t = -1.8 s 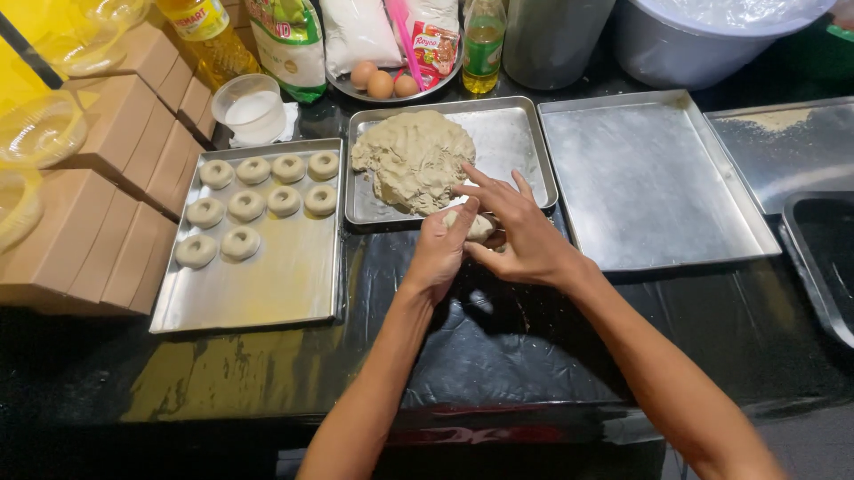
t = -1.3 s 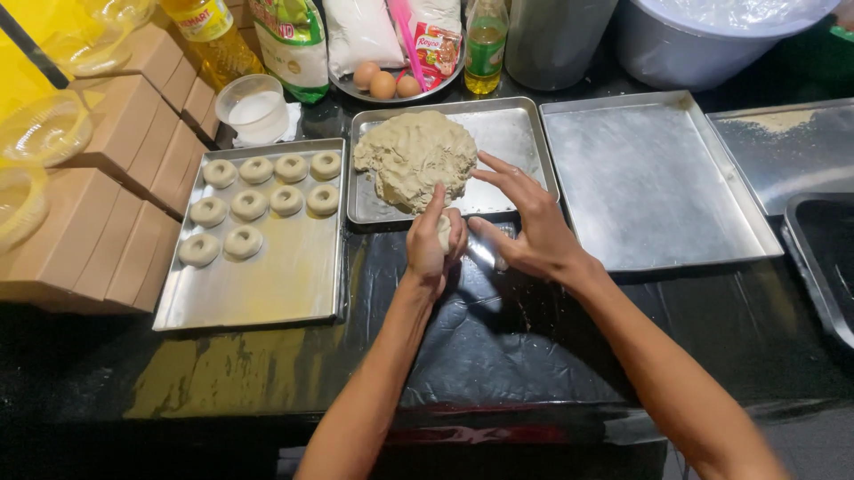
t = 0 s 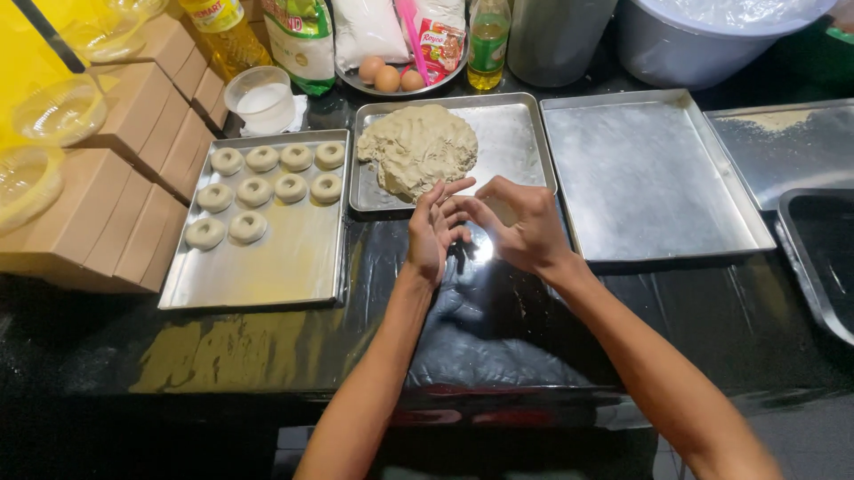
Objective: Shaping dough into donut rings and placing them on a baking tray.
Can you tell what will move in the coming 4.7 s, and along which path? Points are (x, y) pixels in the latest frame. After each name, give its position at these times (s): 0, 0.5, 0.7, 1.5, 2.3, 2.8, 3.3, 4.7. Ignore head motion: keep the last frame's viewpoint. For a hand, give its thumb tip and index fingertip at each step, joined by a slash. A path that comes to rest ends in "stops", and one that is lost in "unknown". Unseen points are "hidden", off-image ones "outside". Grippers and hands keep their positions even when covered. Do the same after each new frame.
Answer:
small piece of dough: (502, 213) (507, 209) (504, 210) (498, 207) (478, 211) (483, 211) (477, 208) (474, 230)
left hand: (433, 183)/(473, 182) (428, 183)/(466, 182) (424, 179)/(464, 180) (419, 182)/(466, 180) (419, 180)/(465, 180) (414, 179)/(465, 178) (415, 177)/(466, 178) (405, 179)/(473, 178)
right hand: (469, 202)/(477, 202) (478, 201)/(472, 154) (473, 205)/(463, 173) (468, 206)/(465, 178) (457, 241)/(457, 188) (461, 216)/(451, 204) (459, 216)/(451, 215) (456, 224)/(446, 183)

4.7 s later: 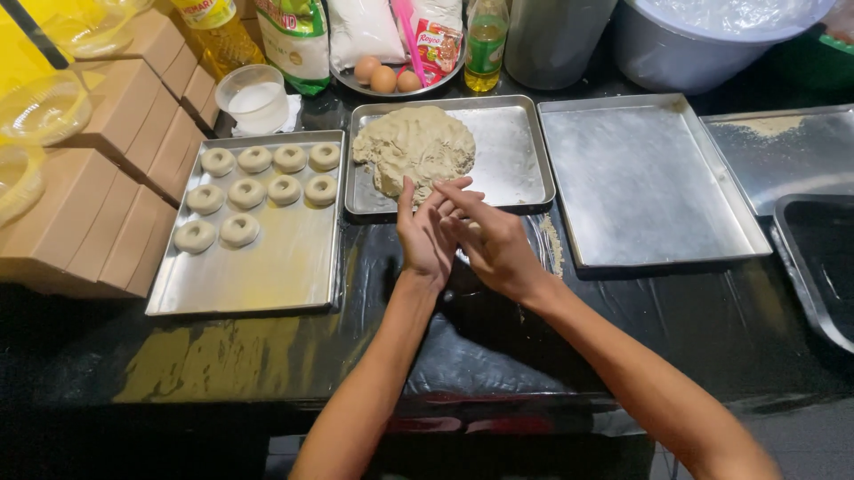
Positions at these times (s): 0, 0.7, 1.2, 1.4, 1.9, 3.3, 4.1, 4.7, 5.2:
small piece of dough: (470, 232) hidden hidden hidden hidden hidden hidden (490, 241) hidden
left hand: (401, 180)/(467, 180) (436, 193)/(526, 198) (384, 186)/(459, 164) (420, 190)/(493, 182) (421, 198)/(495, 192) (388, 192)/(460, 168) (405, 200)/(478, 173) (432, 199)/(519, 196) (448, 199)/(534, 207)
right hand: (451, 225)/(442, 185) (465, 224)/(451, 174) (419, 281)/(419, 199) (426, 278)/(424, 196) (459, 215)/(456, 162) (413, 281)/(416, 199) (450, 236)/(460, 172) (486, 197)/(496, 137) (481, 224)/(482, 150)

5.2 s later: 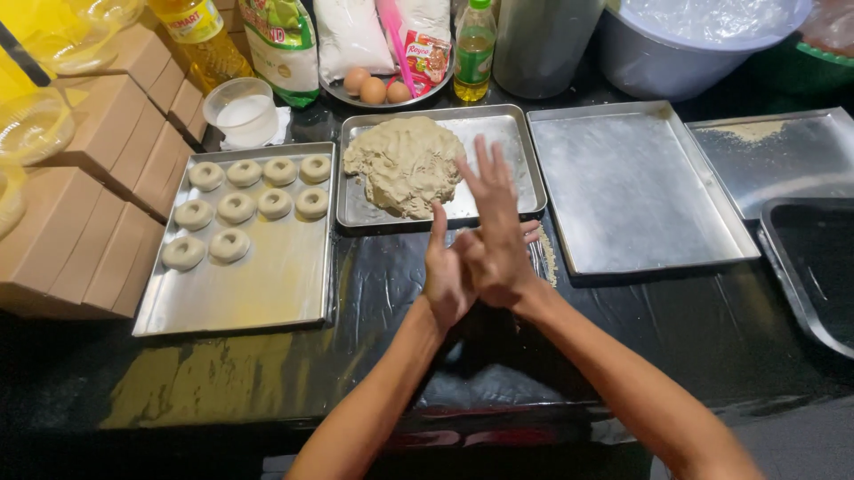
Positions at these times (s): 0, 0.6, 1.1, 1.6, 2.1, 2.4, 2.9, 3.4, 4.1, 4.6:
small piece of dough: hidden hidden hidden hidden (489, 248) (475, 217) (476, 233) (471, 224) (475, 222) (466, 226)
left hand: (431, 205)/(517, 212) (427, 204)/(505, 209) (396, 199)/(463, 183) (367, 201)/(436, 172) (488, 229)/(512, 220) (476, 217)/(465, 187) (467, 216)/(453, 195) (472, 218)/(454, 191) (479, 214)/(467, 183) (478, 233)/(453, 187)
right hand: (463, 230)/(463, 157) (447, 234)/(454, 161) (418, 276)/(416, 199) (418, 263)/(422, 193) (498, 180)/(511, 140) (497, 207)/(478, 187) (462, 251)/(452, 219) (468, 242)/(457, 215) (458, 241)/(456, 203) (453, 241)/(454, 213)

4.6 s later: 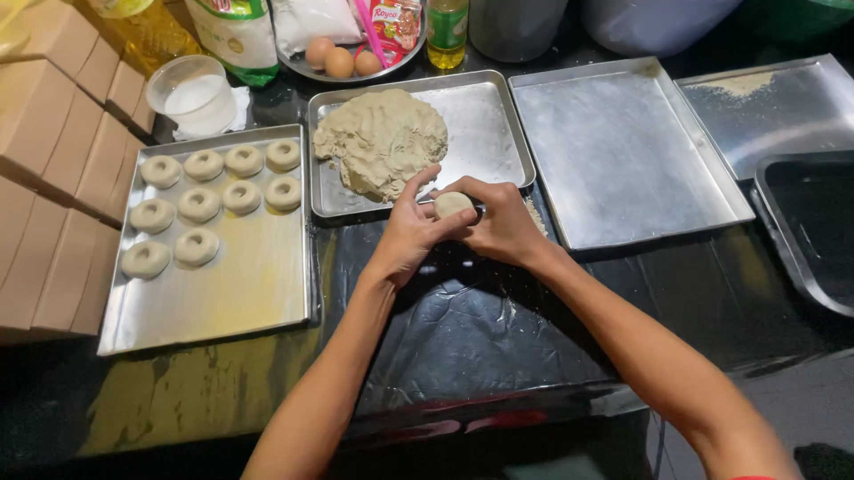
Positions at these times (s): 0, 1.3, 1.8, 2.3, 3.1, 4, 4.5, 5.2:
left hand: (468, 216)/(437, 167) (473, 224)/(437, 161) (459, 213)/(430, 162) (467, 223)/(432, 161) (447, 204)/(427, 160) (467, 223)/(437, 163) stops
right hand: (441, 228)/(440, 197) (441, 236)/(430, 203) (444, 237)/(426, 189) (439, 234)/(431, 197) (443, 239)/(425, 161) (437, 241)/(428, 202) (442, 237)/(449, 209) (442, 240)/(447, 222)

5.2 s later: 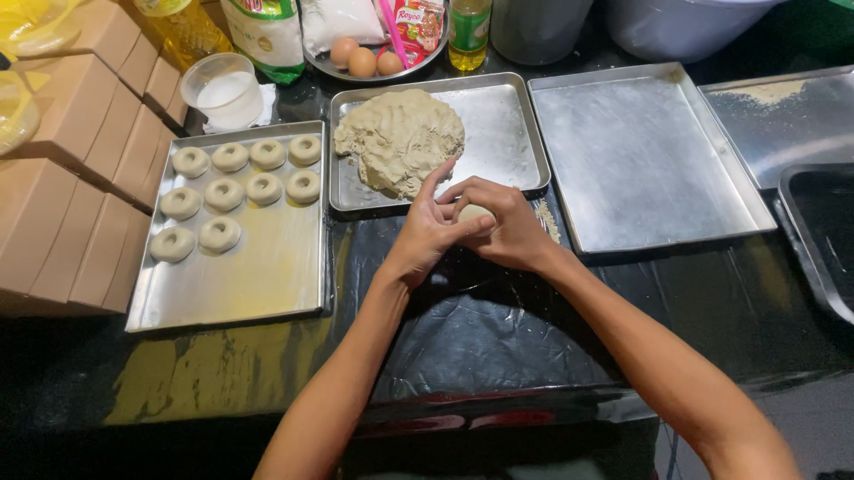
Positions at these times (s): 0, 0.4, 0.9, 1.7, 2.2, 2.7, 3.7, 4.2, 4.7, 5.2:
small piece of dough: (476, 220) (473, 219) (474, 220) (472, 214) (470, 221) (469, 218) (460, 203) (460, 195) (459, 211) (466, 214)
left hand: (485, 223)/(451, 161) (484, 221)/(449, 157) (486, 231)/(454, 156) (483, 228)/(452, 154) (474, 207)/(451, 156) (479, 218)/(451, 159) (471, 209)/(440, 154) (439, 182)/(440, 152) (445, 187)/(437, 159) (478, 223)/(439, 155)
right hand: (455, 236)/(461, 218) (453, 235)/(445, 204) (459, 240)/(459, 220) (456, 235)/(446, 207) (447, 238)/(437, 211) (448, 236)/(440, 210) (473, 233)/(443, 178) (472, 183)/(452, 173) (459, 240)/(448, 190) (451, 241)/(441, 203)

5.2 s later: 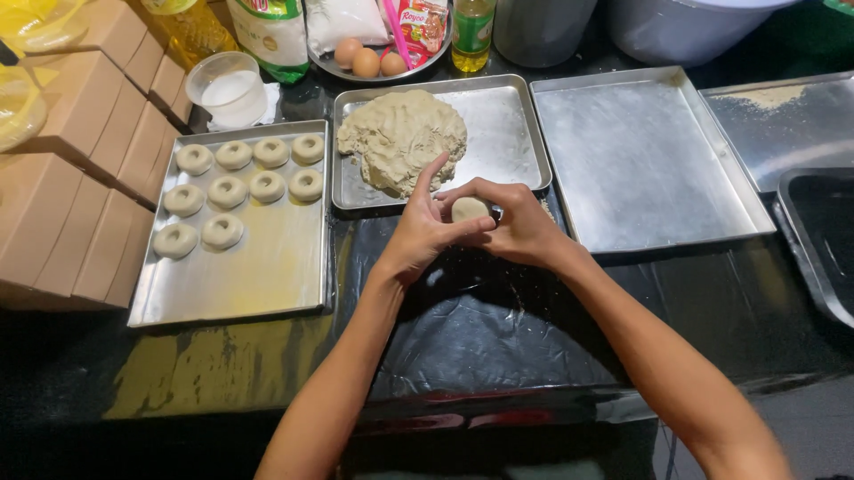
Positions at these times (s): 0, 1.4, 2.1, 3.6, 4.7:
small piece of dough: (470, 213) (451, 229) (459, 226) stops
small metal tube cutter: hidden hidden (499, 237) (461, 209) (457, 215)
left hand: (482, 222)/(444, 154) (426, 172)/(423, 180) (442, 216)/(448, 202) (461, 197)/(456, 189) (459, 200)/(455, 199)
right hand: (455, 239)/(446, 202) (450, 225)/(448, 210) (493, 212)/(522, 210) (470, 212)/(462, 189) (466, 208)/(457, 196)

